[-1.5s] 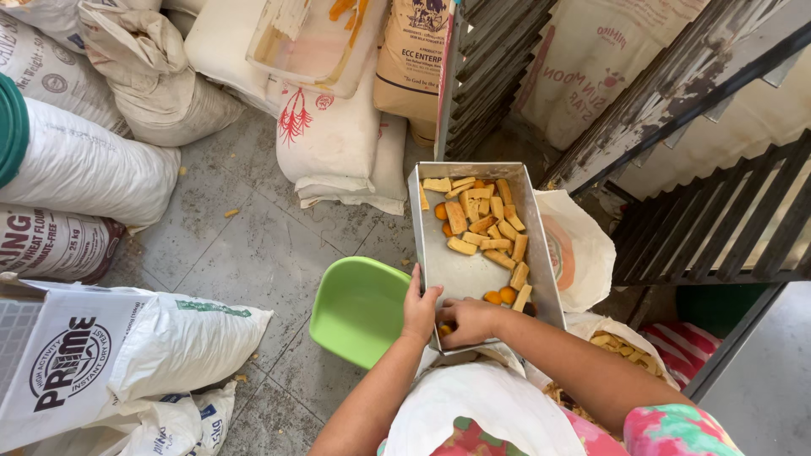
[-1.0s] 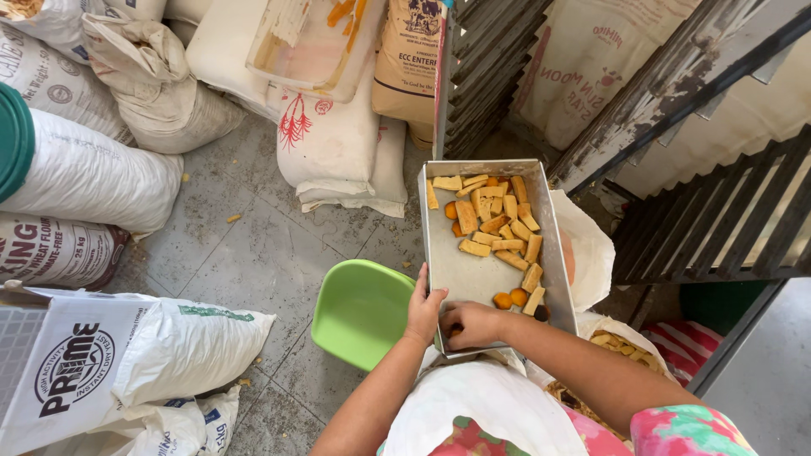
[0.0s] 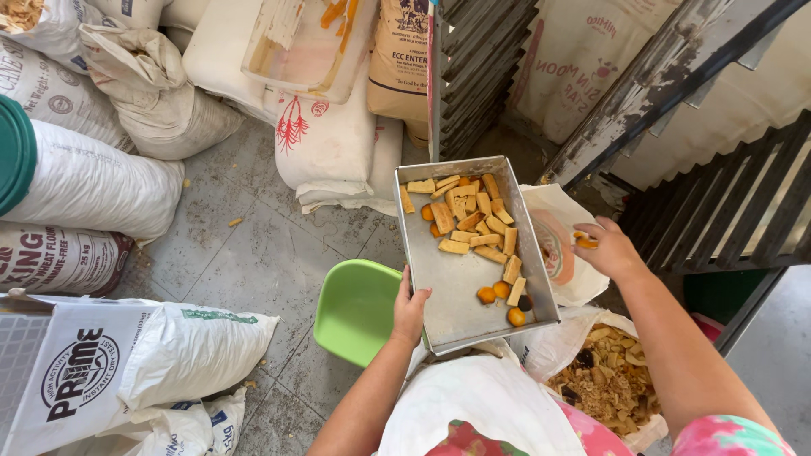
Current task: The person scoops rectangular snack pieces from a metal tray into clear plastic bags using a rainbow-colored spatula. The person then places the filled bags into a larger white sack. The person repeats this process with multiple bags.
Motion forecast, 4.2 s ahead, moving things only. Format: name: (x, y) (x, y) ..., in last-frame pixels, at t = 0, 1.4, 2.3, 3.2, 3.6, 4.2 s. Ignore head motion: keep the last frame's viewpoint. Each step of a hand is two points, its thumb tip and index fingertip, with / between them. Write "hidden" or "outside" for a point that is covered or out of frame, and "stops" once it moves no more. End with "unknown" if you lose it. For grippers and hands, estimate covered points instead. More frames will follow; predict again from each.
metal tray of rectangular biscuits: (475, 253) (466, 245) (475, 252) (447, 261) (448, 255) (470, 262)
left hand: (428, 290)/(412, 267) (423, 286)/(403, 264) (426, 293)/(410, 265) (404, 306)/(387, 281) (402, 306)/(385, 279) (419, 307)/(404, 276)
right hand: (574, 247)/(577, 225) (537, 266)/(531, 240) (517, 275)/(516, 261) (419, 251)/(408, 248) (466, 212)/(475, 201) (457, 249)/(461, 216)

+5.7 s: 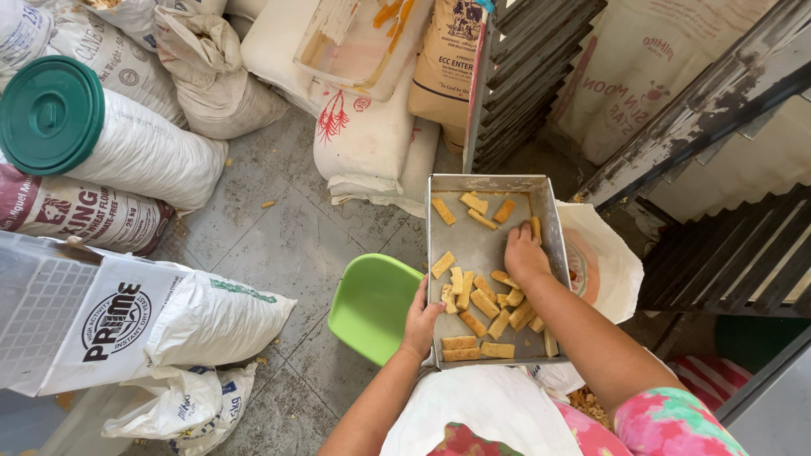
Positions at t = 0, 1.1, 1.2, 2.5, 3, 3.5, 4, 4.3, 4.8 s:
metal tray of rectangular biscuits: (495, 269) (573, 285) (598, 301) outside outside outside hidden outside outside
left hand: (441, 304)/(431, 275) (502, 314)/(509, 292) (523, 324)/(531, 307) outside outside unknown
right hand: (516, 246)/(516, 233) (707, 329)/(721, 311) (722, 369)/(731, 350) outside outside unknown

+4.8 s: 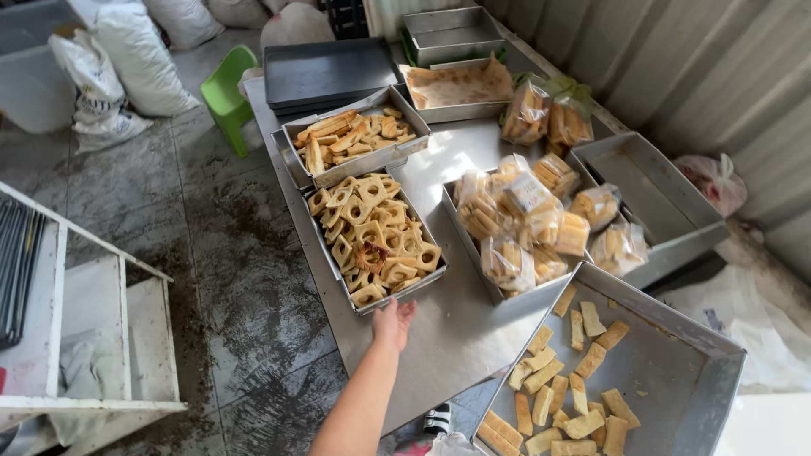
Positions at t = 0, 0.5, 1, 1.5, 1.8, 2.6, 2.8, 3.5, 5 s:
metal tray of rectangular biscuits: (608, 380) (622, 314) (448, 338) (436, 353) (439, 344) (454, 317) stops
rainbow-bladed knife: hidden hidden hidden hidden hidden (606, 202) (610, 192) (547, 280) (494, 277)
clear plastic bag of biscuits: (507, 263) (507, 263) (507, 263) (507, 263) (507, 263) (477, 285) (479, 283) (478, 269) (464, 340)
metal tray of ring-shaped biscuits: (374, 238) (370, 213) (360, 200) stops
left hand: (392, 299)/(386, 302) (385, 267)/(381, 261) (372, 360)/(382, 346) (383, 375)/(385, 378) (392, 362)/(390, 363) (482, 273)/(455, 271) (485, 272)/(461, 273) (493, 240)/(484, 246) (475, 330)/(467, 333)
right hand: (582, 421)/(582, 381) (592, 367)/(595, 333) (524, 346)/(514, 313) (506, 340)/(494, 327) (564, 332)/(551, 324) (626, 234)/(639, 212) (628, 216)/(631, 217) (625, 305)/(612, 285) (556, 290)/(556, 284)

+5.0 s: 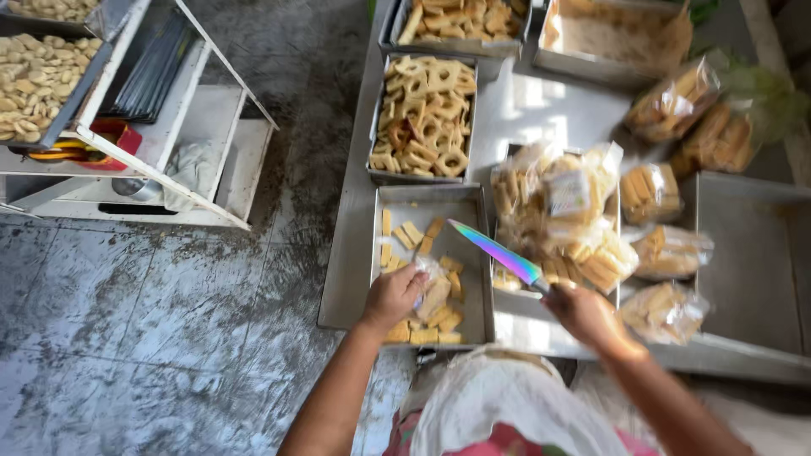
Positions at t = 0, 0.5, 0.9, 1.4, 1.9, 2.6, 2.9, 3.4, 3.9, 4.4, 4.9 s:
clear plastic bag of biscuits: (431, 289) (446, 277) (448, 274) (440, 283) (438, 269) (434, 260) (432, 263) (438, 256) (437, 267) (445, 259) (711, 347)
left hand: (423, 278)/(417, 278) (443, 262)/(438, 258) (440, 245)/(437, 249) (406, 251)/(411, 258) (402, 254)/(412, 257) (411, 264)/(426, 264) (405, 264)/(407, 269) (409, 258)/(411, 266) (411, 260)/(418, 267) (404, 250)/(412, 254) (546, 295)/(557, 310)
right hand: (548, 306)/(556, 302) (504, 288)/(515, 264) (448, 285)/(450, 280) (489, 269)/(477, 265) (466, 249)/(460, 252) (448, 279)/(452, 272) (452, 261)/(456, 259) (457, 245)/(460, 246) (454, 253)/(459, 246) (481, 290)/(485, 287) (691, 403)/(705, 409)

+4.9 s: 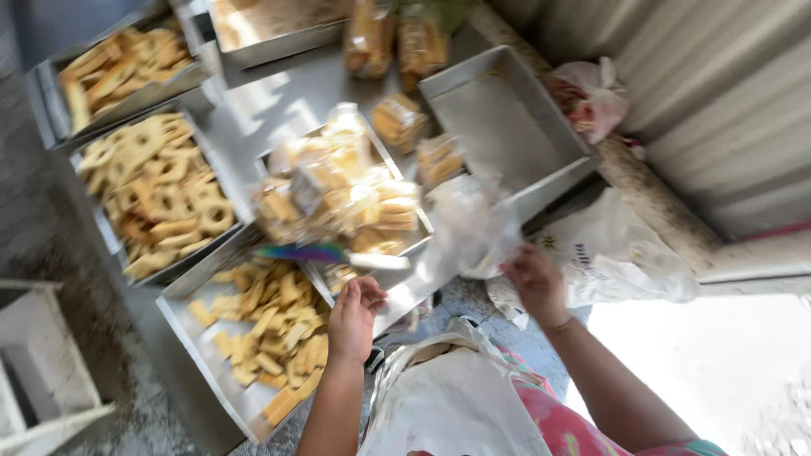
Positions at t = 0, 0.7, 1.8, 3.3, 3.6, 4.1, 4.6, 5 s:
rainbow-bladed knife: (327, 256) (327, 256) (416, 194) (580, 300) (635, 291) (721, 287) (625, 282) (764, 279)
white sack with star logo: (602, 260) (631, 271) (666, 227) (651, 260) (656, 257) (669, 256) (652, 256) (642, 265)
left hand: (349, 282)/(368, 285) (476, 305)/(484, 319) (517, 285)/(508, 269) (593, 303)/(596, 308) (598, 286)/(595, 296) (619, 279)/(618, 257) (602, 279)/(606, 246) (612, 278)/(615, 240)
right hand: (505, 265)/(514, 262) (640, 264)/(648, 260) (505, 259)/(505, 236) (614, 299)/(608, 299) (681, 299)/(671, 297) (764, 294)/(754, 290) (651, 283)/(648, 285) outside

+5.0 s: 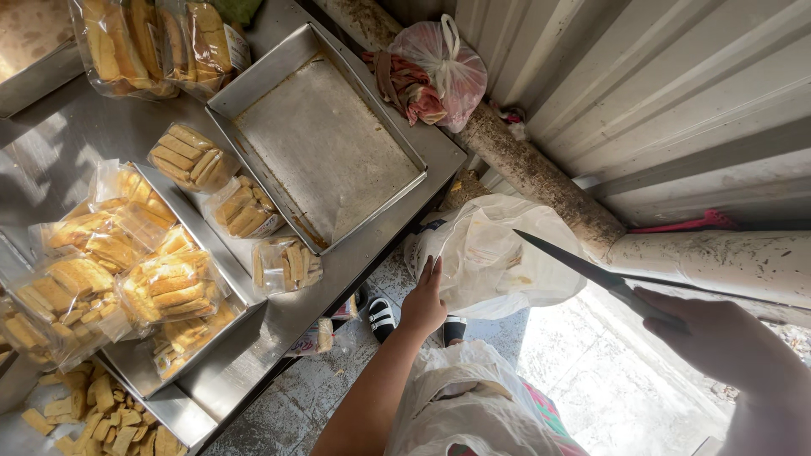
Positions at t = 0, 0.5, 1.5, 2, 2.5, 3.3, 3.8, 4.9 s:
rainbow-bladed knife: (596, 276) hidden hidden hidden (350, 235) (55, 407) (11, 428) outside
clear plastic bag of biscuits: (28, 332) (28, 332) (28, 332) (28, 332) (14, 331) outside outside outside
white sack with star logo: (497, 256) (508, 257) (508, 254) (449, 250) stops
left hand: (436, 301)/(438, 254) (438, 319)/(439, 271) (445, 312)/(438, 267) (312, 337)/(298, 318) (53, 352)/(57, 361) outside outside outside
right hand: (649, 324)/(639, 296) (471, 264)/(473, 264) (450, 272)/(455, 271) unknown

